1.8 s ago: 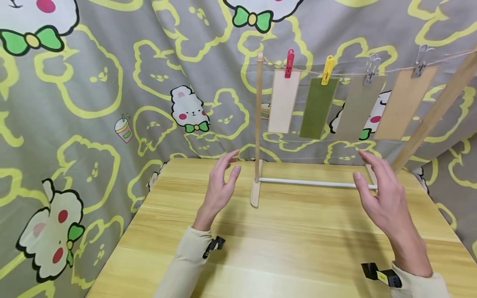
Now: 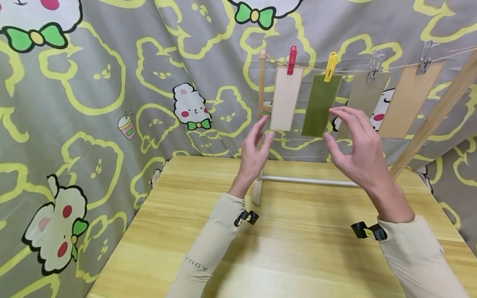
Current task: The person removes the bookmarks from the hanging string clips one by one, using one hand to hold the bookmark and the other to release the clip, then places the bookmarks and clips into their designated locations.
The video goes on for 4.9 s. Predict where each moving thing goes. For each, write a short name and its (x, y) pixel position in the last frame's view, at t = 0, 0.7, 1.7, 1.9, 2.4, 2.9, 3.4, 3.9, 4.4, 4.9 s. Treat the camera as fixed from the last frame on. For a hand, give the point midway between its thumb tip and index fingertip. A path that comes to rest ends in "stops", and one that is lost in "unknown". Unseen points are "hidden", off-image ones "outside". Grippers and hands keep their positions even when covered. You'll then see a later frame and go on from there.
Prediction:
cream white bookmark: (286, 99) (286, 99) (286, 105) (284, 105) (285, 106) (284, 105) (283, 107) (282, 108) (281, 108) (277, 111)
red clothespin: (291, 60) (291, 60) (291, 60) (291, 60) (291, 60) (291, 60) (290, 64) (289, 66) (289, 63) (293, 51)
left hand: (272, 124) (279, 121) (280, 128) (277, 129) (276, 131) (274, 131) (273, 133) (273, 134) (272, 134) (267, 137)
right hand: (331, 122) (323, 107) (319, 80) (318, 74) (310, 53) (299, 46) (293, 49) (292, 48) (292, 46) (296, 31)

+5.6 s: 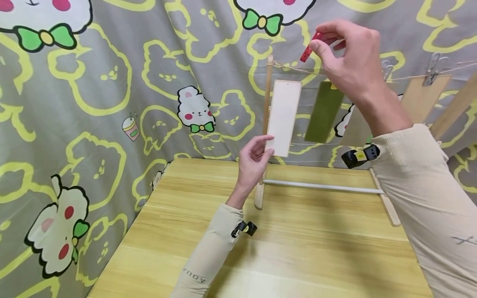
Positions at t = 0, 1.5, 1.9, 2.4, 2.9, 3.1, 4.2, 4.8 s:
cream white bookmark: (283, 118) (280, 127) (272, 132) (270, 142) (259, 150) (255, 150) (236, 157) (236, 160)
red clothespin: (309, 49) (336, 99) (338, 114) (342, 132) (344, 148) (342, 152) (328, 167) (318, 172)
left hand: (274, 144) (269, 155) (263, 159) (260, 170) (253, 176) (249, 177) (232, 180) (231, 182)
right hand: (316, 34) (346, 90) (352, 108) (356, 128) (359, 144) (359, 149) (339, 161) (327, 164)

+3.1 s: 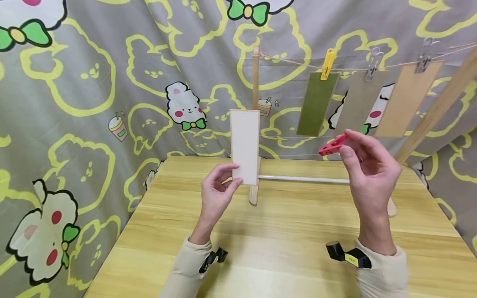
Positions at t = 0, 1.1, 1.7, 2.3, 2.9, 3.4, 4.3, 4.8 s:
cream white bookmark: (245, 147) (227, 154) (227, 157) (227, 160) (226, 162) (226, 166) (229, 174) (232, 179)
red clothespin: (332, 146) (320, 161) (310, 166) (306, 168) (299, 172) (293, 175) (284, 180) (280, 183)
left hand: (240, 175) (223, 178) (222, 180) (223, 182) (222, 184) (222, 185) (224, 192) (227, 195)
right hand: (349, 141) (330, 155) (319, 157) (311, 162) (302, 166) (294, 169) (286, 175) (280, 178)

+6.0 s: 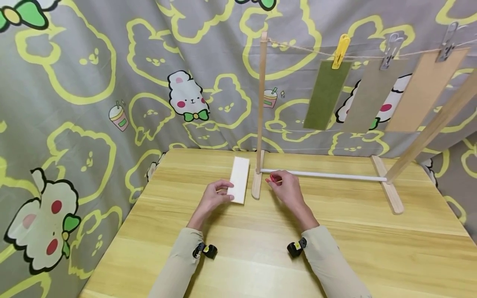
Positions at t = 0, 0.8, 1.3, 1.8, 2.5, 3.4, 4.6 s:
cream white bookmark: (239, 180) (240, 184) (240, 184) (240, 185) (237, 190) (241, 199) (241, 199)
red clothespin: (274, 179) (268, 182) (269, 184) (267, 184) hidden (272, 188) (272, 188)
left hand: (233, 194) (233, 195) (235, 196) (235, 197) (234, 195) (237, 180) (243, 170)
right hand: (269, 179) (269, 186) (270, 189) (272, 187) (273, 180) (282, 174) (299, 166)

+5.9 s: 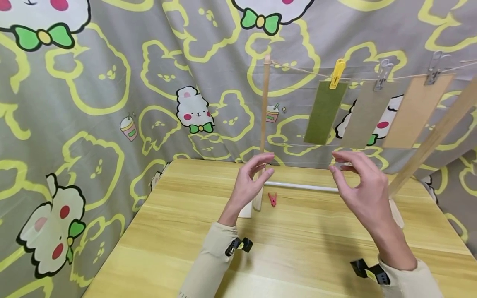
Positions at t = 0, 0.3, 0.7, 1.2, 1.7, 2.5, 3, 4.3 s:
left hand: (275, 164) (282, 158) (287, 152) (292, 145) (303, 143) (312, 142) (308, 143) (305, 143)
right hand: (335, 163) (342, 154) (349, 144) (357, 124) (352, 111) (351, 88) (356, 68) (345, 55)

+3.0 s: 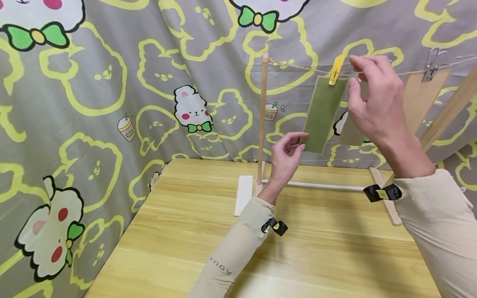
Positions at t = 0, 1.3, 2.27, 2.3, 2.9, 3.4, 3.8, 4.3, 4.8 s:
green bookmark: (323, 115) (321, 115) (320, 114) (320, 114) (320, 116) (313, 120) (310, 128) (305, 135) (301, 139)
yellow clothespin: (336, 70) (334, 70) (334, 66) (335, 64) (341, 54) (345, 54) (347, 66) (344, 80) (344, 97)
left hand: (307, 141) (304, 141) (304, 140) (304, 140) (302, 142) (298, 146) (295, 152) (291, 160) (288, 164)
right hand: (355, 65) (343, 52) (341, 51) (342, 49) (351, 35) (354, 41) (357, 52) (353, 67) (355, 83)

